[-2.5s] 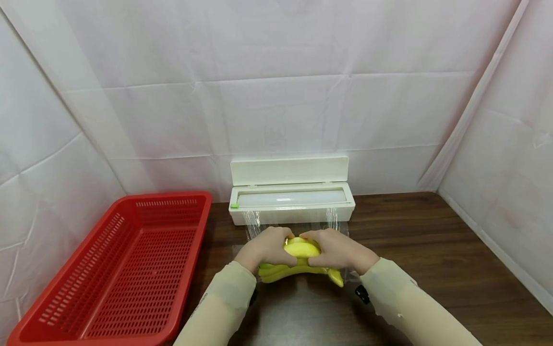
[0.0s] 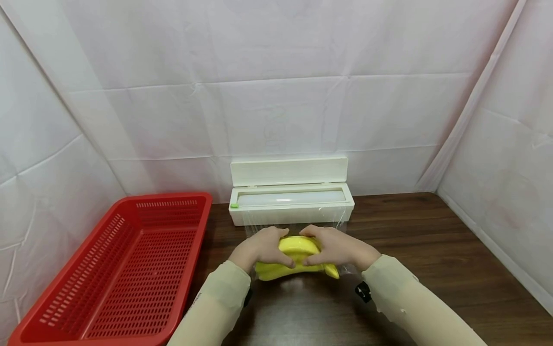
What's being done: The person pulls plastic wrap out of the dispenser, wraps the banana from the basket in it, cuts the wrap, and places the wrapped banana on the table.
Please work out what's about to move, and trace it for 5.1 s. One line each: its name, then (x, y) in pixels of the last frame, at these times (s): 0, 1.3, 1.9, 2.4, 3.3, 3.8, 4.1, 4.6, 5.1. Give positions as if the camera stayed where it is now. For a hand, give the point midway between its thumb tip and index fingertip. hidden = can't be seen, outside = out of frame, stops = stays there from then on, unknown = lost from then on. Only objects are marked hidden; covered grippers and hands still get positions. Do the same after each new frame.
left hand: (295, 245) (293, 238) (292, 238) (293, 236) (290, 221) (284, 217) (280, 216) (274, 212) (270, 211)
right hand: (302, 247) (304, 237) (302, 237) (302, 235) (307, 225) (313, 221) (316, 220) (324, 217) (331, 214)

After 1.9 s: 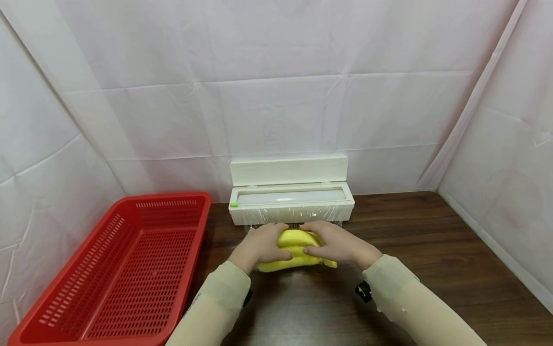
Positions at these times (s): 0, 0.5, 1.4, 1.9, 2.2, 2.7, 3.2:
left hand: (293, 237) (294, 235) (290, 220) (284, 216) (280, 215) (274, 212) (270, 210)
right hand: (303, 237) (302, 234) (307, 225) (313, 221) (316, 219) (324, 216) (331, 214)

